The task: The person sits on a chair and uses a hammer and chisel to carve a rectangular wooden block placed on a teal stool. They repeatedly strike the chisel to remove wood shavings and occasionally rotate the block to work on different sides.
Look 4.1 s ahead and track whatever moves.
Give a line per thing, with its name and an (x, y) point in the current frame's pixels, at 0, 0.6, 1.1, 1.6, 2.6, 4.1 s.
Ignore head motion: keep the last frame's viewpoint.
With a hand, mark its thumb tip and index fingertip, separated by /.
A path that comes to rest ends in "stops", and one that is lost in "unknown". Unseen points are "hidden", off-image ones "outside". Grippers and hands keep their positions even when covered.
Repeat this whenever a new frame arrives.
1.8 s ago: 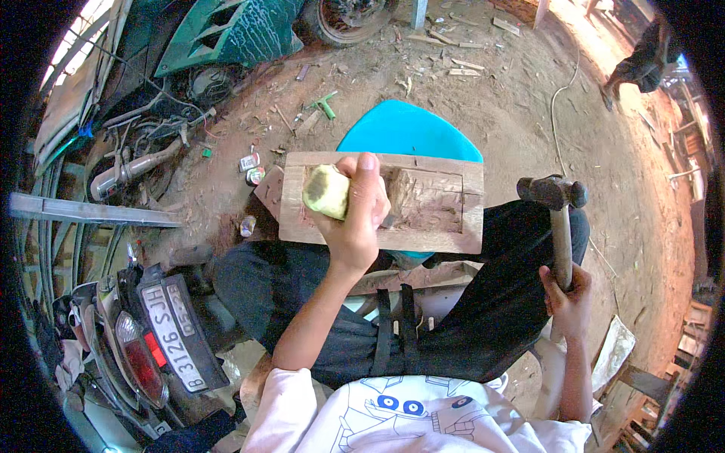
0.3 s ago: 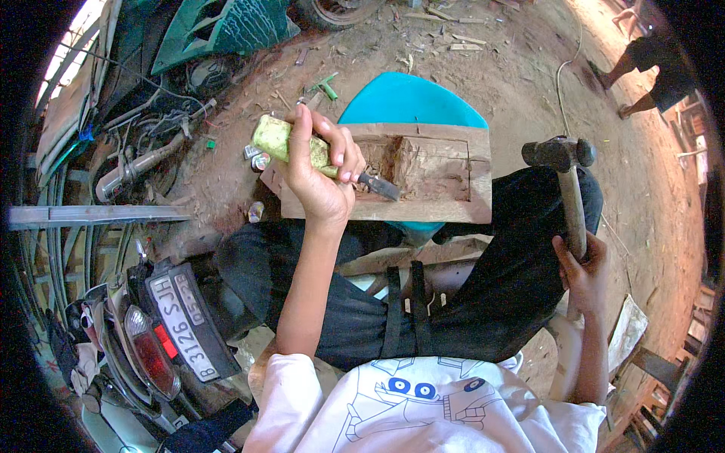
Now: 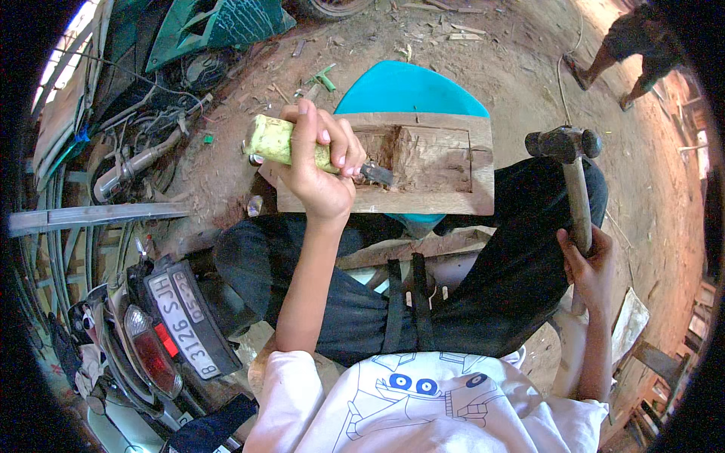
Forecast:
chisel with yellow-green handle: (322, 157) (318, 157) (322, 154) (325, 135) (363, 124) (376, 128)
hammer with wooden handle: (578, 195) (578, 195) (578, 195) (587, 187) hidden (392, 106)
left hand: (289, 107)/(318, 137) (291, 105)/(314, 135) (298, 101)/(318, 134) (341, 93)/(340, 121) (376, 89)/(382, 102) (402, 99)/(403, 118)

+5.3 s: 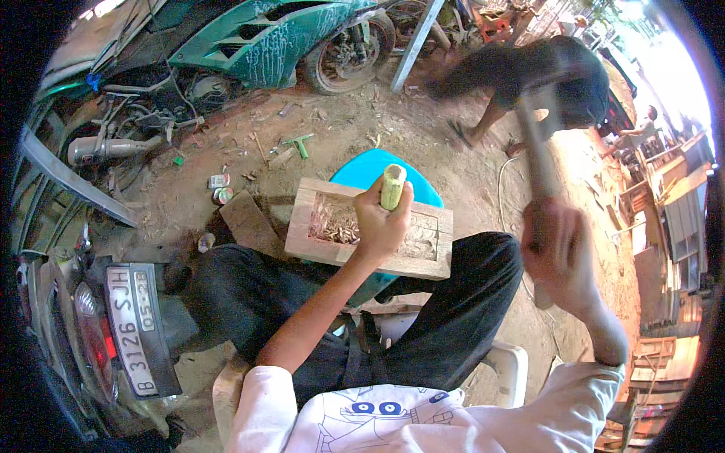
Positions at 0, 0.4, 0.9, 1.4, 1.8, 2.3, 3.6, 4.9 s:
chisel with yellow-green handle: (390, 199) (390, 200) (375, 194) (378, 203) (371, 199) (383, 201) (382, 200) (399, 212)
hammer with wooden handle: (542, 164) (569, 147) (476, 186) (494, 159) (489, 182) (562, 165) (552, 176) (547, 207)
left hand: (403, 183)/(402, 194) (403, 182)/(400, 194) (399, 182)/(397, 194) (399, 188)/(396, 201) (397, 187)/(393, 200) (401, 186)/(397, 197) (401, 188)/(397, 198) (418, 198)/(410, 203)
right hand: (514, 212)/(519, 228) (549, 192)/(528, 208) (506, 217)/(508, 250) (518, 191)/(503, 231) (523, 212)/(506, 236) (565, 199)/(543, 237) (558, 222)/(545, 256) (544, 257)/(524, 264)

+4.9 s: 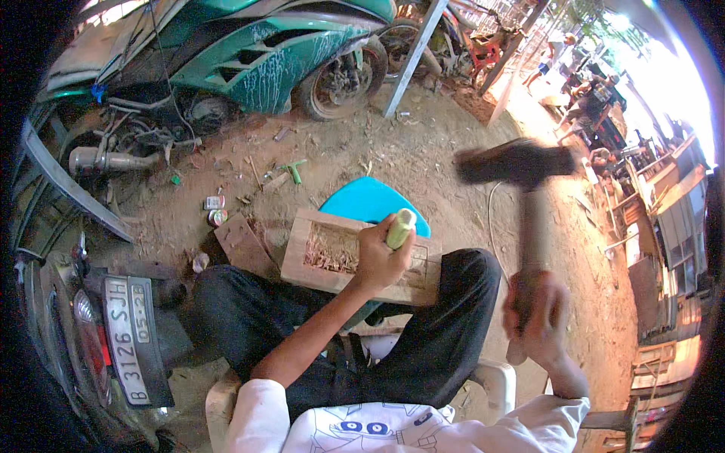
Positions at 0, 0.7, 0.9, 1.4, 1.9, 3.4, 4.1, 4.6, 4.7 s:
chisel with yellow-green handle: (395, 238) (406, 235) (397, 232) (408, 241) (413, 244) (396, 235) (402, 240) (407, 240) (401, 233)
hammer with wooden handle: (535, 232) (533, 239) (530, 227) (622, 238) (613, 272) (477, 246) (590, 259) (581, 284) (481, 251)
left hand: (413, 225)/(406, 229) (414, 224)/(409, 229) (412, 221)/(406, 226) (426, 235)/(419, 236) (428, 241)/(419, 242) (418, 233)/(411, 239) (421, 236)/(412, 239) (425, 237)/(417, 239) (419, 234)/(410, 237)
right hand: (529, 280)/(513, 287) (543, 277)/(516, 288) (543, 262)/(522, 294) (612, 272)/(575, 280) (581, 312)/(547, 303) (492, 286)/(482, 307) (574, 294)/(530, 308) (546, 308)/(518, 304) (491, 292)/(487, 307)

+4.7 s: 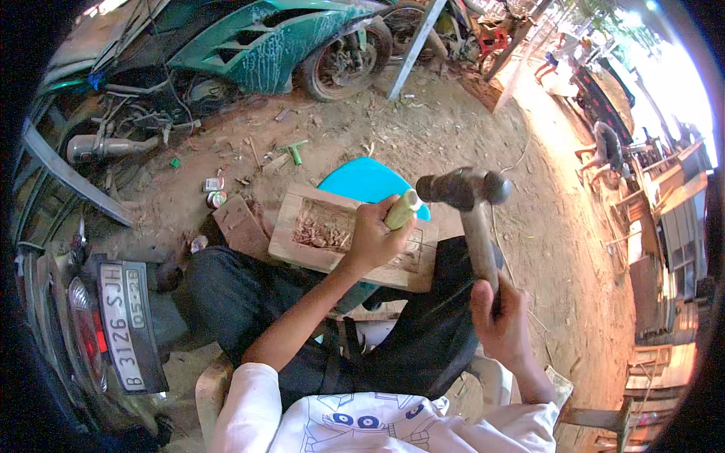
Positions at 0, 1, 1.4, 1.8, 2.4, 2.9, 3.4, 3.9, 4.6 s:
chisel with yellow-green handle: (395, 219) (389, 221) (387, 219) (391, 217) (395, 224) (394, 222) (405, 225) (432, 255) (439, 266)
hammer with wooden handle: (479, 240) (528, 232) (507, 231) (515, 235) (534, 245) (518, 233) (527, 240) (536, 263) (534, 264)
left hand: (414, 220)/(404, 223) (409, 215)/(403, 221) (407, 215)/(401, 221) (410, 214)/(402, 218) (411, 222)/(406, 222) (413, 224)/(404, 221) (423, 231)/(414, 225) (445, 265)/(437, 248) (454, 280)/(448, 254)
right hand: (488, 285)/(483, 300) (514, 276)/(493, 290) (501, 280)/(495, 291) (500, 282)/(486, 291) (524, 285)/(507, 296) (521, 280)/(500, 295) (516, 284)/(504, 297) (520, 279)/(520, 296) (522, 279)/(523, 292)

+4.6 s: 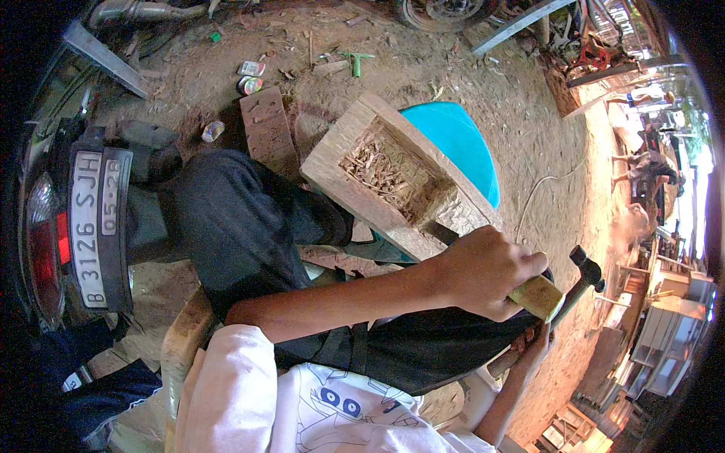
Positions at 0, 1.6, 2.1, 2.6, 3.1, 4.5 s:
chisel with yellow-green handle: (507, 279) (429, 101) (428, 141) (441, 143) (443, 136) (440, 152)
left hand: (514, 302)/(525, 273) (475, 110)/(472, 113) (464, 130)/(455, 144) (446, 139)/(437, 133) (456, 140)/(433, 128) (472, 160)/(457, 162)
right hand: (551, 313)/(542, 323) (556, 308)/(542, 325) (551, 317)/(537, 327) (547, 323)/(541, 334) (555, 322)/(537, 336) (537, 324)/(532, 317)

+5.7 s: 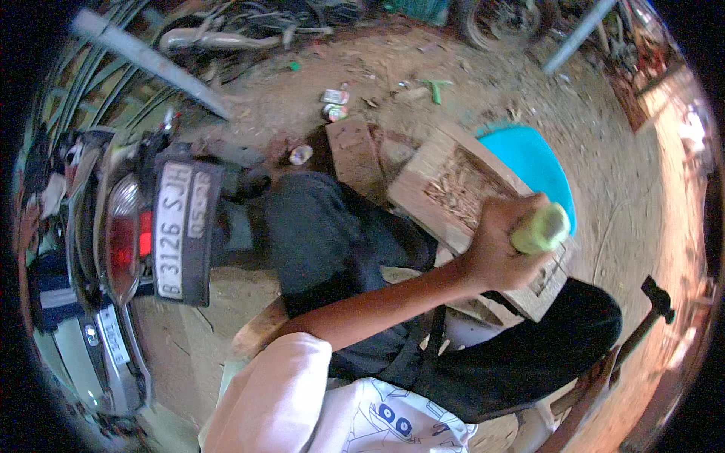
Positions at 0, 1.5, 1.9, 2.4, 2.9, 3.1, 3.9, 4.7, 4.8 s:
chisel with yellow-green handle: (527, 234) (557, 253) (556, 266) (561, 271) (554, 266) (556, 268) (553, 261) (558, 265) (558, 255)
hammer with wooden handle: (632, 337) (637, 361) (644, 379) (637, 424) (651, 373) (616, 363) (647, 391) (621, 403) (631, 368)
left hand: (549, 240)/(540, 233) (576, 264)/(563, 254) (573, 281)/(562, 270) (575, 281)/(566, 267) (570, 278)/(562, 265) (569, 281)/(561, 267) (569, 274)/(562, 261) stops
right hand: (602, 362)/(611, 347) (608, 406)/(599, 389) (607, 414)/(601, 383) (611, 438)/(608, 397) (615, 404)/(608, 384) (607, 410)/(605, 383) (609, 417)/(605, 385) (602, 425)/(591, 399) (600, 411)/(595, 391)

